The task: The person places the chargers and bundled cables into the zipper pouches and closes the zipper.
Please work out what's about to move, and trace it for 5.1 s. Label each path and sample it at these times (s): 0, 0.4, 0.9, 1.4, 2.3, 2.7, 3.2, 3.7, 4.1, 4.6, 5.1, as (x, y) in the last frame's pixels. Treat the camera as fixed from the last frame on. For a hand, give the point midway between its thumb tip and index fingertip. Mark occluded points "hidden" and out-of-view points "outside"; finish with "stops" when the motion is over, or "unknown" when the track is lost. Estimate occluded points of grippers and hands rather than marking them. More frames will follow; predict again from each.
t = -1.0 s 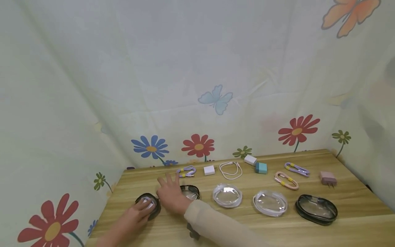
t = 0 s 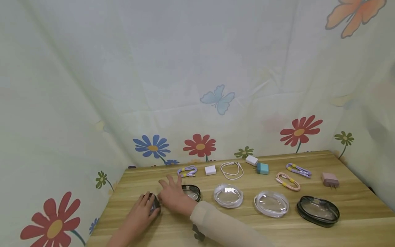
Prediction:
right hand: (158, 198) (159, 195) (159, 194) (157, 199) (159, 197) (156, 201) (157, 197) (155, 200) (155, 200) (163, 193) (167, 190)

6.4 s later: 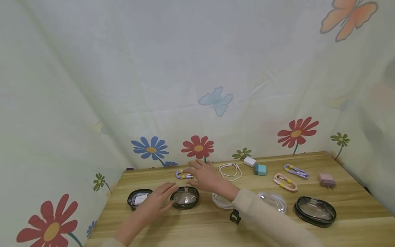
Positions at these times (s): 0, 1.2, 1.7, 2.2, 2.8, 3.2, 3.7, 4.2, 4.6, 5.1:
left hand: (174, 192) (189, 195) (189, 198) (185, 199) (186, 194) (186, 198) (184, 192) stops
right hand: (182, 175) (206, 170) (206, 170) (204, 171) (203, 170) (198, 169) (195, 169) (190, 166) (188, 163) (188, 166)

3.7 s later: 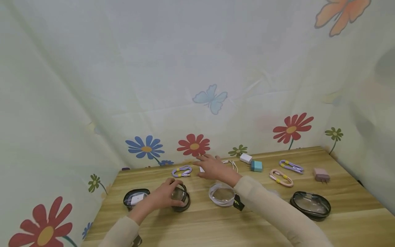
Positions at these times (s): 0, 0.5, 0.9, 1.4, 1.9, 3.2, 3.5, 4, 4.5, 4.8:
coiled purple cable with yellow ties: (182, 172) (182, 172) (182, 172) (182, 172) (182, 172) (181, 171) (181, 170) (181, 167) (184, 162) (184, 160)
right hand: (191, 167) (186, 165) (185, 161) (185, 165) (182, 168) (180, 170) (180, 168) (181, 165) (183, 160) (183, 159)

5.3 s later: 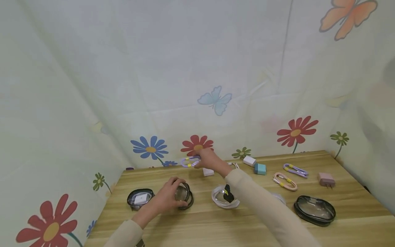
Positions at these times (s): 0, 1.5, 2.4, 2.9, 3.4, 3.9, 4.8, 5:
coiled purple cable with yellow ties: (191, 162) (193, 178) (191, 187) (187, 188) (187, 191) stops
right hand: (190, 161) (192, 178) (191, 184) (185, 185) (187, 187) (188, 186) (188, 179) (193, 176)

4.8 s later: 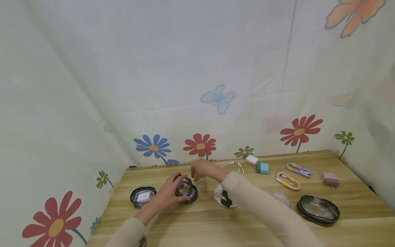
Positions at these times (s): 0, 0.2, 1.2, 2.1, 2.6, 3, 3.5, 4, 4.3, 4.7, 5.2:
right hand: (191, 178) (195, 175) (207, 166) (207, 169) (207, 168) (207, 166) (208, 161) (206, 161) (204, 163) (203, 167) (202, 171)

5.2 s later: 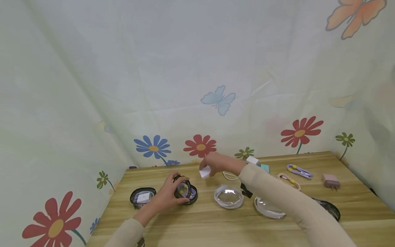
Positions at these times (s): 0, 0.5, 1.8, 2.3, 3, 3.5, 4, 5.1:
white charger: (205, 172) (198, 177) (187, 185) (183, 187) (186, 190) stops
right hand: (202, 172) (195, 177) (184, 182) (183, 185) (187, 180) (194, 171) (195, 176) (191, 190)

